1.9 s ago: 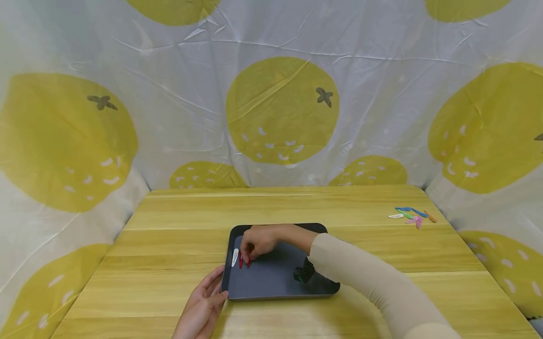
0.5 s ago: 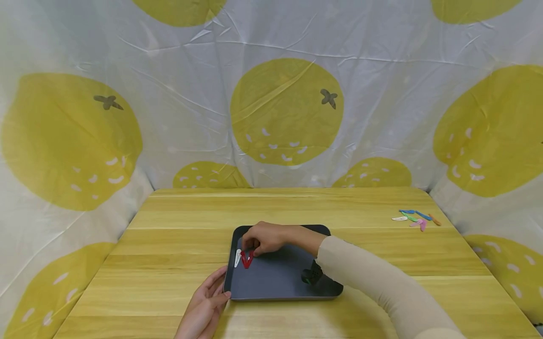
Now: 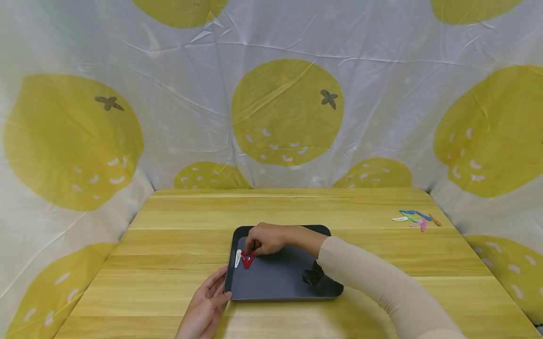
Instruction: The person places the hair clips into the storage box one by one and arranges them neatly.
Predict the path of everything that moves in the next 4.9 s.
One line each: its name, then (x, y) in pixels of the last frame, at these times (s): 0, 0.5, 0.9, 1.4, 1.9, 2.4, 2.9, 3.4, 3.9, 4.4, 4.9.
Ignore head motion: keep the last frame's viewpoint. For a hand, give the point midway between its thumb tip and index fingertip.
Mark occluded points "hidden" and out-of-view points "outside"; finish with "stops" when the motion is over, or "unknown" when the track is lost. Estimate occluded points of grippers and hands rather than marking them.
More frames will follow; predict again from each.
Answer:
right hand: (245, 255) (244, 255) (244, 256) (241, 253) (242, 252) (253, 244) (265, 239) (278, 235) (297, 229) (319, 218) (350, 205)

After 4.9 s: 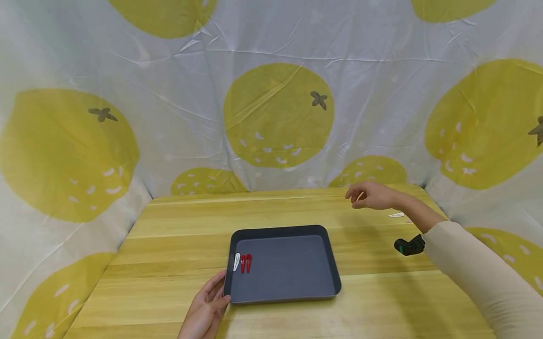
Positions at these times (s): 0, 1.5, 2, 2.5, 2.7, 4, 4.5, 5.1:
orange hair clip: hidden hidden hidden (430, 212) (430, 213) hidden (419, 205) (410, 204)
right hand: (344, 204) (425, 208) (428, 213) stops

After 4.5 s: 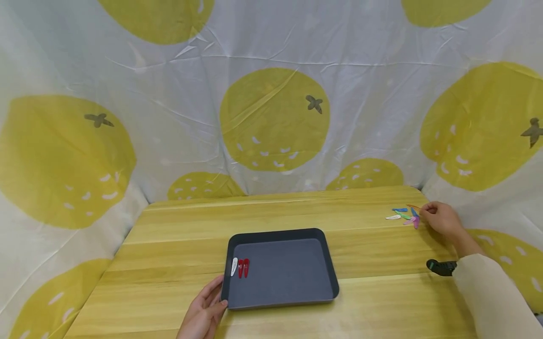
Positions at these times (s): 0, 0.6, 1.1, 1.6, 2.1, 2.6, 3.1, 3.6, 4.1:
orange hair clip: (416, 207) (406, 206) (399, 206) (385, 208) (369, 208) (358, 211) (346, 217) (330, 222) (310, 226)
right hand: (418, 212) (404, 206) (396, 204) (384, 202) (366, 203) (353, 206) (340, 212) (323, 218) (303, 220)

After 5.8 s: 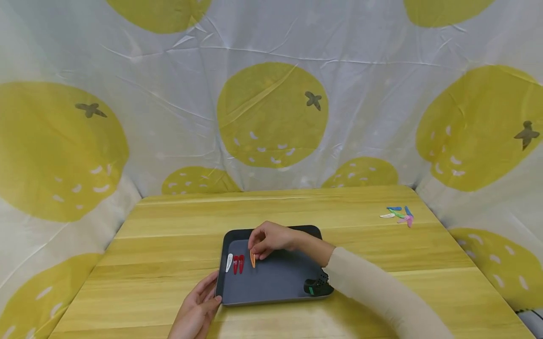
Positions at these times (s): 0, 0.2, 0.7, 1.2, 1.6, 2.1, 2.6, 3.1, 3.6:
right hand: (245, 253) (243, 256) (242, 257) (241, 259) (244, 259) (254, 254) (269, 245) (289, 230) (313, 218)

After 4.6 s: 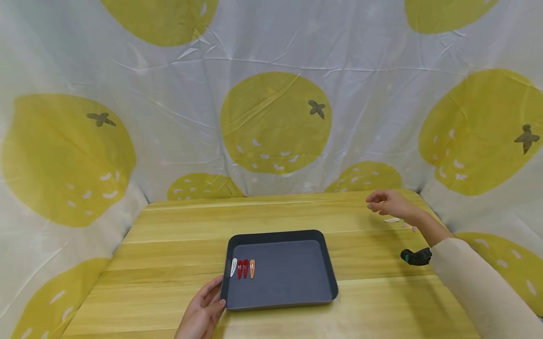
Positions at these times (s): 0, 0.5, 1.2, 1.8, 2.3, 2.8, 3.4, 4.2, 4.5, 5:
bright pink hair clip: (414, 228) (414, 228) (416, 228) (421, 225) (419, 220) (395, 213) (367, 210) (331, 217) (319, 225) (297, 235)
right hand: (363, 204) (396, 208) (412, 227) (415, 225) (412, 217) (388, 210) (360, 206) (325, 214) (313, 222) (289, 231)

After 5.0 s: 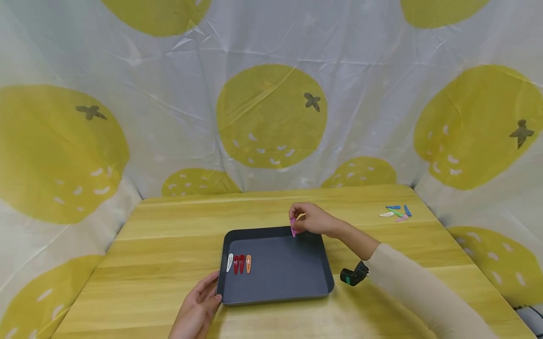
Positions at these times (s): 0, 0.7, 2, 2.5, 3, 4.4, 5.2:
bright pink hair clip: (294, 228) (264, 248) (254, 264) stops
right hand: (286, 224) (258, 244) (248, 261) (251, 258) (260, 247) (315, 202) (354, 191)

